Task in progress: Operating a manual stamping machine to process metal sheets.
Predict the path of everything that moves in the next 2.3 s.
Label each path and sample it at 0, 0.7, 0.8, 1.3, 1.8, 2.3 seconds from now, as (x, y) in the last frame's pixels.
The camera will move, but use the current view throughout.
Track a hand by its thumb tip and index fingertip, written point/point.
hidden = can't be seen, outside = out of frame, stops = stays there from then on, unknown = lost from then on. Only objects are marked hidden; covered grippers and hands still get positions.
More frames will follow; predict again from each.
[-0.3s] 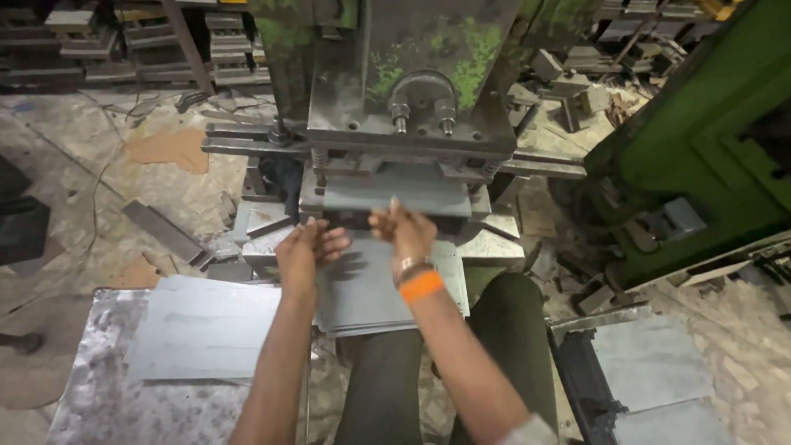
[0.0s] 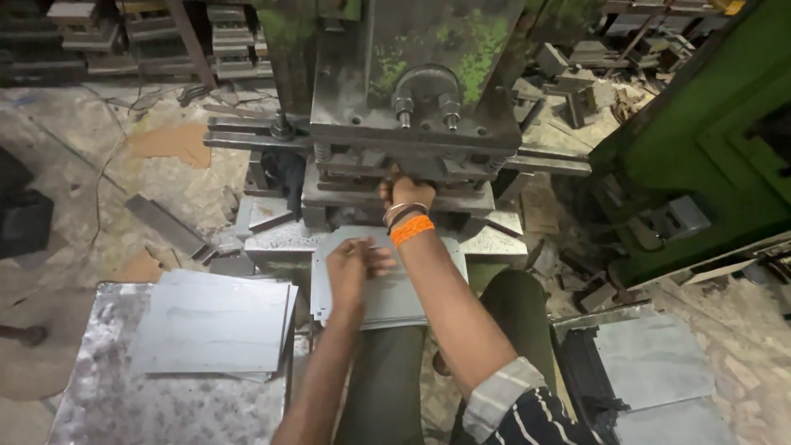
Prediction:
grey metal sheet: (405, 172) (409, 163) (409, 162) (407, 165) (402, 213) (396, 262)
left hand: (362, 242)/(373, 243) (378, 246)/(385, 244) (338, 238)/(347, 240) (203, 287)/(136, 321) (200, 295)/(141, 308) (157, 291)/(124, 302)
right hand: (404, 180)/(393, 179) (400, 177)/(398, 187) (404, 181)/(400, 189) (405, 179)/(401, 191) (420, 179)/(411, 178) (406, 305)/(398, 313)

